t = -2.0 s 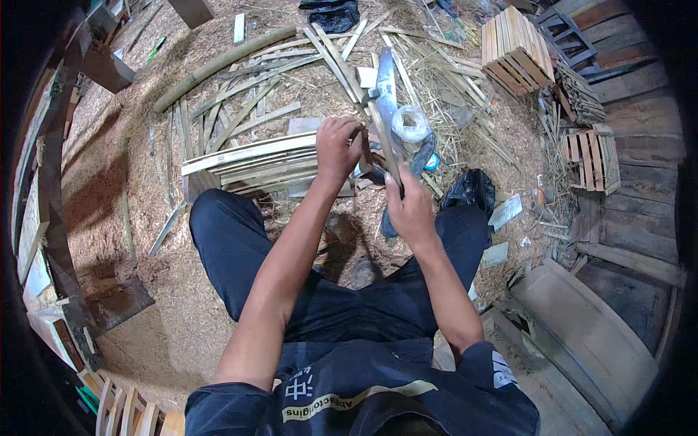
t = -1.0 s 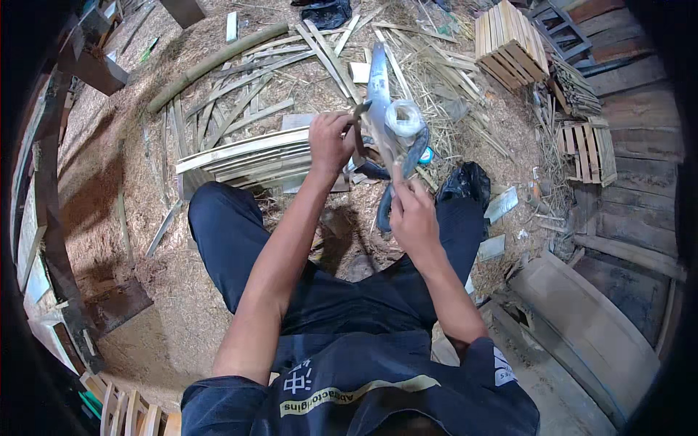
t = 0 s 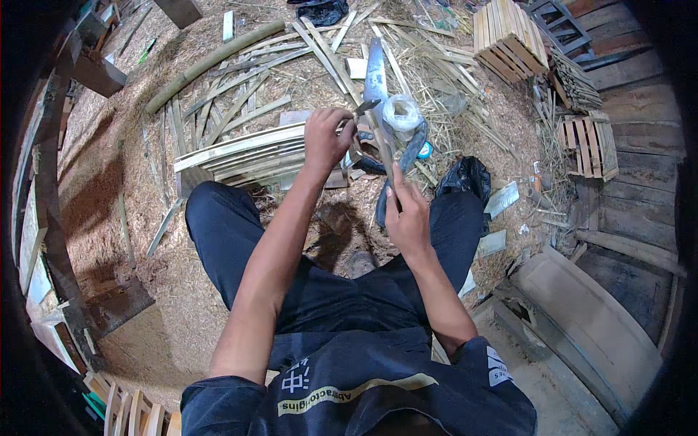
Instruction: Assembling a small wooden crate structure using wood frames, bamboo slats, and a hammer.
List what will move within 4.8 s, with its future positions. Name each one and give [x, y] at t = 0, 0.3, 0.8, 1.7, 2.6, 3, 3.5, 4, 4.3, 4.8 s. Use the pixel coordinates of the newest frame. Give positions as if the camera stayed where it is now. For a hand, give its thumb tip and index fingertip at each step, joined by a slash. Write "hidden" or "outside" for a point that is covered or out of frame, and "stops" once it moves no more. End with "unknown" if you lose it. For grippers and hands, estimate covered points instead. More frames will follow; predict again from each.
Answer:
wooden-handled hammer: [381, 142] [378, 139] [377, 138] [378, 137] [382, 135] [384, 126] [380, 132] [383, 130] [379, 136] [378, 138]
right hand: [393, 194]/[397, 161] [393, 190]/[397, 158] [396, 188]/[397, 155] [401, 189]/[400, 151] [398, 191]/[401, 158] [402, 186]/[403, 150] [401, 187]/[403, 151] [400, 187]/[405, 150] [399, 191]/[401, 158] [398, 193]/[399, 159]

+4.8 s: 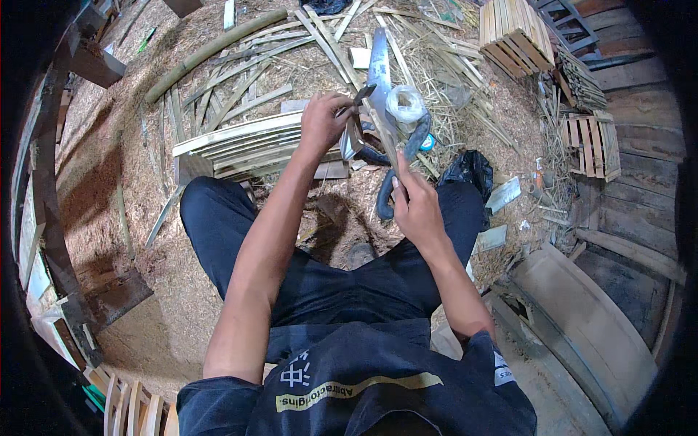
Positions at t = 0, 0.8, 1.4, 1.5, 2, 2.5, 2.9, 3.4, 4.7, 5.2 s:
wooden-handled hammer: [381, 130] [394, 116] [381, 130] [388, 125] [388, 124] [386, 122] [382, 126] [377, 133] [393, 118] [388, 131]

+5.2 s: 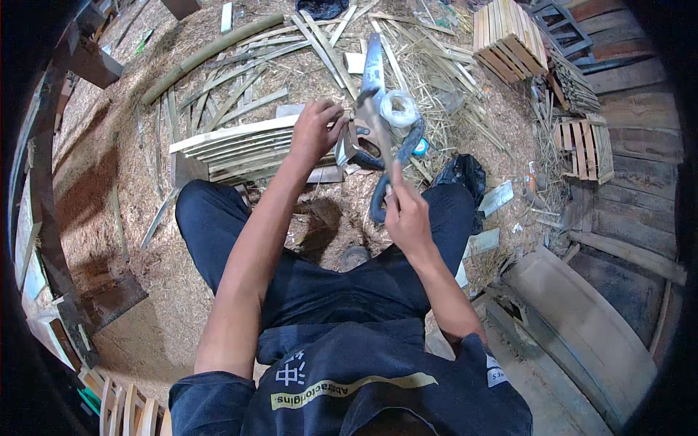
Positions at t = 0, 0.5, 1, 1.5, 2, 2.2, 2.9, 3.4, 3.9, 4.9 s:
wooden-handled hammer: [382, 135] [382, 123] [388, 119] [392, 118] [394, 115] [385, 138] [375, 133] [375, 130] [375, 127] [396, 111]

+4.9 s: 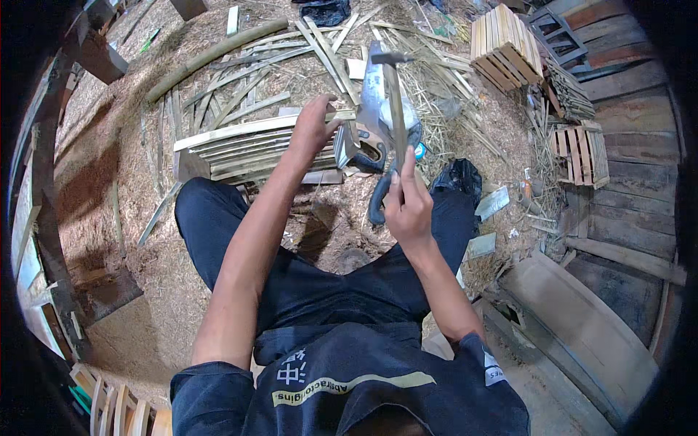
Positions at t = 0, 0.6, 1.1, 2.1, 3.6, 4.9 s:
wooden-handled hammer: [396, 112] [377, 141] [391, 95] hidden [360, 127] [360, 127]
bamboo slat crate frame: [260, 149] [261, 151] [260, 146] [268, 149] [273, 169] [271, 143]
left hand: [339, 121]/[333, 100] [340, 122]/[335, 98] [339, 122]/[336, 100] [161, 162]/[170, 147] [182, 193]/[181, 183] [169, 150]/[175, 139]
right hand: [395, 184]/[406, 151] [389, 190]/[394, 155] [395, 144]/[403, 117] [346, 130]/[360, 106] [389, 154]/[389, 137] [365, 115]/[366, 104]

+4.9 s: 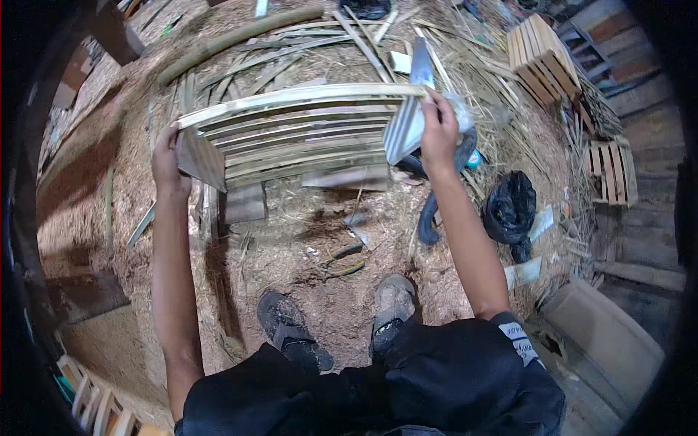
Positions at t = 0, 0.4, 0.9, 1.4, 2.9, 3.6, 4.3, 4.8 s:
wooden-handled hammer: [407, 127] [407, 127] [407, 127] [407, 127] [412, 126] [492, 1] [217, 81] [231, 101]
bamboo slat crate frame: [300, 133] [299, 132] [301, 132] [301, 132] [301, 132] [301, 132] [313, 129] [314, 151]
left hand: [170, 128]/[180, 116] [166, 118]/[170, 111] [433, 83]/[440, 79] [446, 126]/[445, 113] [396, 168]/[398, 162] [141, 125]/[146, 117] [180, 123]/[189, 118] [173, 151]/[184, 144]
right hand: [426, 102]/[425, 91] [422, 97]/[421, 89] [461, 97]/[459, 96] [443, 115]/[438, 110] [416, 140]/[422, 136] [466, 40]/[466, 61] [218, 123]/[224, 103] [217, 152]/[227, 131]

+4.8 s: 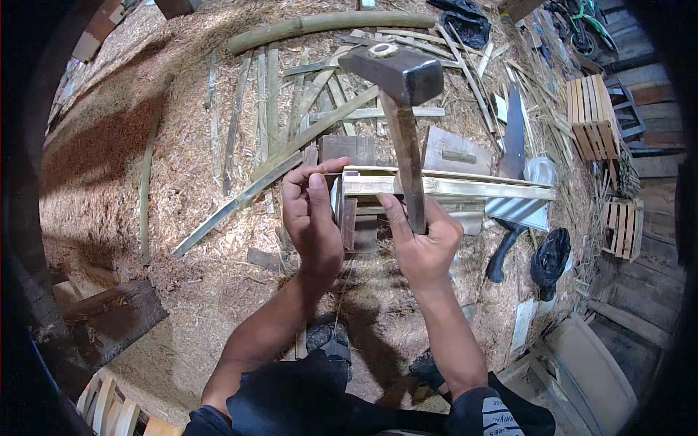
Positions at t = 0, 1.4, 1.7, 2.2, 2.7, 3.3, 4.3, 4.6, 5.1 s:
wooden-handled hammer: [405, 136] [472, 205] [471, 201] [469, 203] [460, 169] [454, 148] [447, 136] [434, 128] [445, 217]
bamboo slat crate frame: [442, 196] [442, 211] [441, 210] [440, 208] [439, 195] [440, 188] [439, 184] [443, 179] [440, 176]
small metal nail: [330, 174] [331, 201] [332, 203] [330, 206] [337, 172] [343, 155] [351, 154] hidden hidden
left hand: [313, 178]/[324, 169] [312, 204]/[319, 194] [314, 204]/[321, 194] [315, 210]/[317, 198] [335, 181]/[337, 159] [339, 162]/[337, 143] [348, 159]/[344, 148] [346, 150]/[342, 142] [348, 145]/[344, 135]
right hand: [388, 200]/[401, 176] [375, 229]/[400, 212] [375, 233]/[400, 213] [378, 224]/[403, 206] [378, 190]/[401, 174] [376, 173]/[397, 156] [375, 169]/[393, 153] [388, 170]/[397, 152] [463, 241]/[470, 201]

